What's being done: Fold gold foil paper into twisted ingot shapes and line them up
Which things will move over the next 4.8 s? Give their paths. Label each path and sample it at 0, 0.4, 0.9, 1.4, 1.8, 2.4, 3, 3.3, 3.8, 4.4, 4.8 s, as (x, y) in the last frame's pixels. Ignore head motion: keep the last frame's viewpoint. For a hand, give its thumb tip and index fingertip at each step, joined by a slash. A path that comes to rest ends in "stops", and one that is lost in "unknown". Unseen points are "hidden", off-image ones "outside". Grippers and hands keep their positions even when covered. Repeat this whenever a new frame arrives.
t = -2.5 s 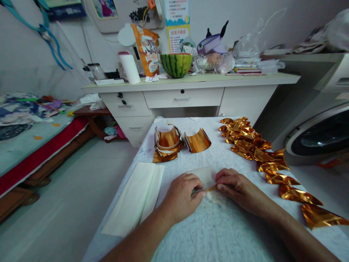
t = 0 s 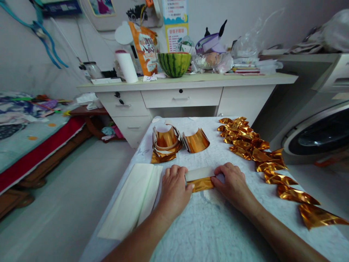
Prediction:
left hand: (190, 185)/(188, 175) (190, 185)/(190, 172) (191, 185)/(192, 173) (198, 181)/(197, 173) (196, 179)/(198, 176) (197, 180)/(198, 176) (196, 180)/(198, 177) (195, 181)/(194, 176) (191, 183)/(192, 172) (195, 184)/(199, 186) (195, 188)/(198, 185)
right hand: (213, 177)/(215, 176) (213, 178)/(215, 178) (215, 177)/(219, 176) (216, 177)/(216, 179) (216, 177)/(218, 181) (217, 178)/(220, 181) (217, 175)/(220, 179) (214, 176)/(220, 180) (213, 178)/(215, 171) (211, 179)/(206, 184) (200, 185)/(206, 183)

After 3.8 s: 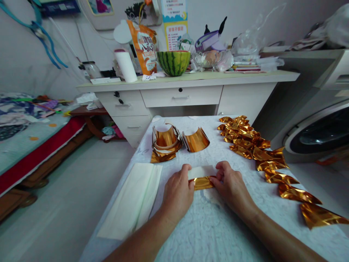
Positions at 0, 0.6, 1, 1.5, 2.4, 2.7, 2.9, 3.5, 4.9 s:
left hand: (191, 182)/(192, 172) (195, 183)/(199, 185) (195, 187)/(198, 185) (191, 189)/(198, 185) (189, 190)/(198, 185) (191, 191)/(198, 184) (197, 194)/(198, 185) (193, 187)/(194, 192) (199, 185)/(203, 186)
right hand: (214, 177)/(215, 171) (211, 179)/(206, 184) (200, 184)/(206, 182) (199, 185)/(206, 181) (225, 181)/(223, 177) (223, 188)/(215, 185) (219, 187)/(209, 184) (217, 184)/(208, 183) (215, 186)/(212, 191)

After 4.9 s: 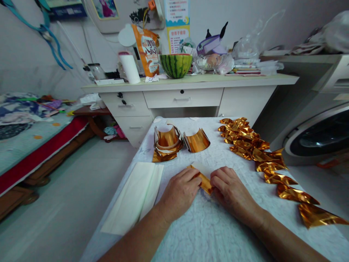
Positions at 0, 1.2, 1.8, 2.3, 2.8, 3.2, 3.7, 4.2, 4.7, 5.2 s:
left hand: (199, 184)/(204, 185) (201, 190)/(201, 195) (198, 187)/(198, 192) (197, 189)/(198, 192) (198, 189)/(199, 192) (198, 188)/(200, 194) (196, 189)/(199, 192) (197, 187)/(199, 192) (197, 188)/(204, 188) (197, 188)/(205, 188)
right hand: (215, 186)/(212, 191) (210, 191)/(212, 195) (209, 188)/(212, 193) (210, 189)/(212, 193) (210, 187)/(211, 193) (210, 186)/(211, 193) (209, 187)/(211, 193) (208, 186)/(211, 192) (209, 187)/(211, 191) (205, 187)/(209, 189)

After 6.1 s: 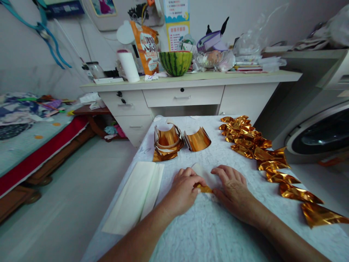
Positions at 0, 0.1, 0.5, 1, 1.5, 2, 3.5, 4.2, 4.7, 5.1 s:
gold foil sheet with white backing: (203, 183) (204, 183) (201, 181) (201, 183) (205, 175) (207, 175) (206, 183) (204, 183) stops
left hand: (198, 190)/(207, 187) (197, 189)/(207, 188) (194, 179)/(200, 173) (191, 179)/(193, 165) (194, 178)/(194, 178) (198, 183)/(194, 165) (201, 197)/(203, 200) (200, 196)/(200, 197) (197, 192)/(199, 196) (196, 192)/(197, 195)
right hand: (219, 188)/(211, 174) (220, 187)/(213, 174) (209, 188)/(214, 177) (213, 188)/(210, 175) (217, 181)/(218, 165) (218, 173)/(223, 166) (215, 190)/(208, 189) (207, 195)/(207, 198) (206, 191)/(208, 196) (208, 190)/(209, 194)

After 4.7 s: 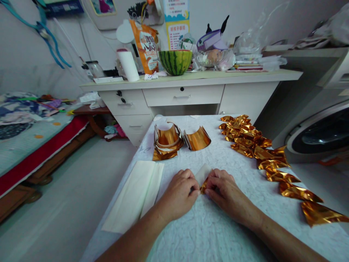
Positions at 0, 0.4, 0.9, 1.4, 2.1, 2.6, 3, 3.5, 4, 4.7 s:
left hand: (197, 191)/(199, 195) (196, 191)/(197, 194) (195, 190)/(196, 193) (194, 190)/(196, 190) (198, 191)/(199, 191) (197, 191)/(199, 190) (196, 192)/(199, 191) (194, 193)/(199, 191) (201, 192)/(198, 192) (200, 190)/(193, 162)
right hand: (206, 190)/(207, 195) (208, 189)/(209, 193) (207, 186)/(208, 192) (207, 187)/(208, 191) (206, 188)/(206, 189) (209, 188)/(203, 183) (211, 188)/(196, 175) (218, 189)/(205, 171) (213, 175)/(213, 171) (211, 173)/(210, 167)

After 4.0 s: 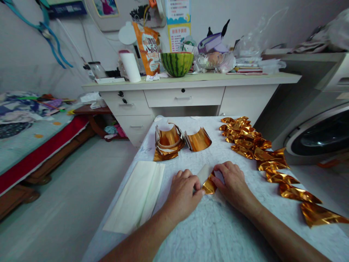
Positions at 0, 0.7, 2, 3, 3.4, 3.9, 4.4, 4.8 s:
gold foil sheet with white backing: (208, 181) (204, 176) (202, 176) (201, 173) (200, 177) (203, 182) stops
left hand: (202, 192)/(199, 192) (201, 191)/(194, 163) (194, 170)/(186, 163) (199, 180)/(197, 164) (195, 181)/(198, 169) (197, 183)/(208, 173) (201, 192)/(209, 178) (200, 194)/(209, 176)
right hand: (213, 176)/(213, 172) (212, 174)/(211, 168) (211, 180)/(214, 173) (218, 179)/(211, 173) (216, 190)/(209, 193) (208, 197)/(205, 202) (208, 196)/(208, 201) (208, 192)/(208, 197)

